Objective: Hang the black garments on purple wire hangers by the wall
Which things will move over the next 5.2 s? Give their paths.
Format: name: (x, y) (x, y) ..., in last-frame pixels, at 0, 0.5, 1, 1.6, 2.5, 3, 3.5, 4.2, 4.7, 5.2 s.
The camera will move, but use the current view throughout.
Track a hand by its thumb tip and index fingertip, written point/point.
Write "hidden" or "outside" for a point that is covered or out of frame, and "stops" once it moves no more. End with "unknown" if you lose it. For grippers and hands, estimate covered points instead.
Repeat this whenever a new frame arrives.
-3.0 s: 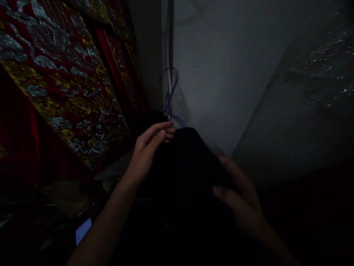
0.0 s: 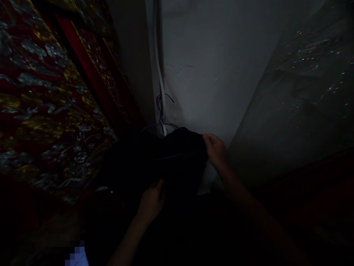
black short-sleeved garment: (155, 177) (164, 182) (166, 184) (164, 184) (168, 186) (152, 185) (166, 196) (178, 253) (167, 232) (162, 216)
left hand: (163, 191)/(167, 183) (167, 211)/(171, 201) (170, 208)/(169, 208) (173, 205)/(175, 209) (163, 155)/(167, 152) (96, 160)/(101, 158) unknown
right hand: (203, 134)/(203, 139) (174, 210)/(176, 208) (176, 210)/(178, 222) (169, 175)/(170, 185) (167, 153)/(166, 161) (164, 180)/(166, 189) (175, 198)/(176, 203) (187, 176)/(178, 166) (175, 154)/(170, 146) (177, 153)/(187, 160)

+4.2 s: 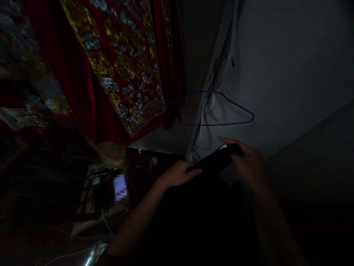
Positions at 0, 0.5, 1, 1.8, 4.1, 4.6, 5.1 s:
black short-sleeved garment: (199, 203) (188, 189) (191, 174) (181, 163) (184, 162) (175, 176) (192, 148)
purple wire hanger: (210, 103) (210, 103) (210, 103) (217, 103) (185, 119) (197, 130) (227, 87)
left hand: (202, 171)/(197, 178) (174, 166)/(173, 170) (163, 124)/(161, 131) (168, 117)/(171, 118) (178, 117)/(183, 119) (201, 131)/(205, 131) (158, 137)/(166, 140)
right hand: (225, 150)/(218, 139) (215, 128)/(211, 120) (219, 128)/(227, 137) (212, 131)/(217, 141) (221, 164)/(208, 148) (211, 152)/(223, 131) (234, 126)/(261, 95)

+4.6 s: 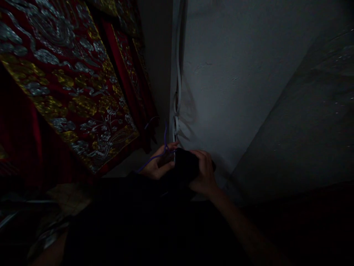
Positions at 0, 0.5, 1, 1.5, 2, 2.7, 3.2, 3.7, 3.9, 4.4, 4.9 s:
black short-sleeved garment: (149, 211) (166, 172) (168, 176) (169, 175) (176, 177) (171, 175) (177, 180) (169, 180) (178, 199) (179, 221) (170, 195)
purple wire hanger: (165, 155) (183, 116) (182, 123) stops
left hand: (171, 155)/(174, 153) (131, 165)/(141, 166) (156, 188)/(154, 186) (153, 196)/(144, 191) (175, 203)/(175, 203) (175, 192)/(175, 193) (180, 141)/(182, 141) (136, 173)/(138, 175) (149, 172)/(150, 171) (171, 180)/(178, 177) (156, 188)/(156, 187)
right hand: (185, 173)/(190, 151) (198, 145)/(210, 120) (173, 185)/(172, 189) (179, 197)/(180, 205) (176, 196)/(175, 208) (183, 137)/(180, 144) (183, 147)/(183, 155) (181, 182)/(180, 191) (191, 181)/(190, 189) (179, 190)/(171, 188) (192, 144)/(190, 152)

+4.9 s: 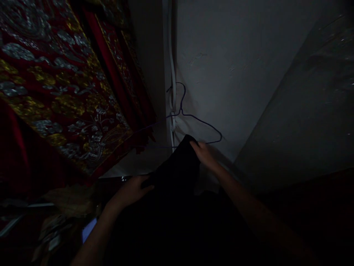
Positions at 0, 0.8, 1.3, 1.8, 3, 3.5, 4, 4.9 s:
black short-sleeved garment: (169, 192) (173, 187) (188, 182) (178, 173) (155, 204) (169, 166) (178, 173) (174, 173)
purple wire hanger: (180, 126) (183, 126) (178, 121) (176, 121) (137, 167) (165, 106) (168, 112) (172, 124)
left hand: (155, 186)/(155, 185) (157, 127)/(159, 124) (146, 126)/(149, 130) (146, 129)/(145, 125) (138, 177)/(138, 183) (142, 134)/(138, 120) (174, 181)/(173, 178) (179, 199)/(183, 192)
right hand: (189, 139)/(188, 148) (204, 156)/(196, 145) unknown

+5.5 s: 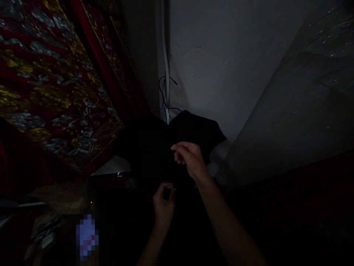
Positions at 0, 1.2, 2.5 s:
black short-sleeved garment: (166, 166) (160, 171) (179, 198)
left hand: (173, 187)/(173, 187) (126, 167)/(131, 166) (162, 191)/(163, 186)
right hand: (172, 147)/(171, 152) (168, 181)/(169, 188) (186, 146)/(178, 143)

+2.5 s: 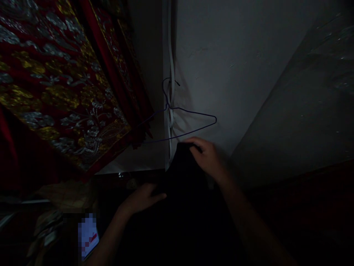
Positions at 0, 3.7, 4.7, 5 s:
black short-sleeved garment: (183, 199) (169, 162) (157, 169) (166, 167)
purple wire hanger: (170, 120) (196, 113) (174, 115) (174, 115)
right hand: (190, 147)/(182, 144) (199, 144)/(211, 120) (173, 176)/(172, 186) (172, 182)/(176, 195)

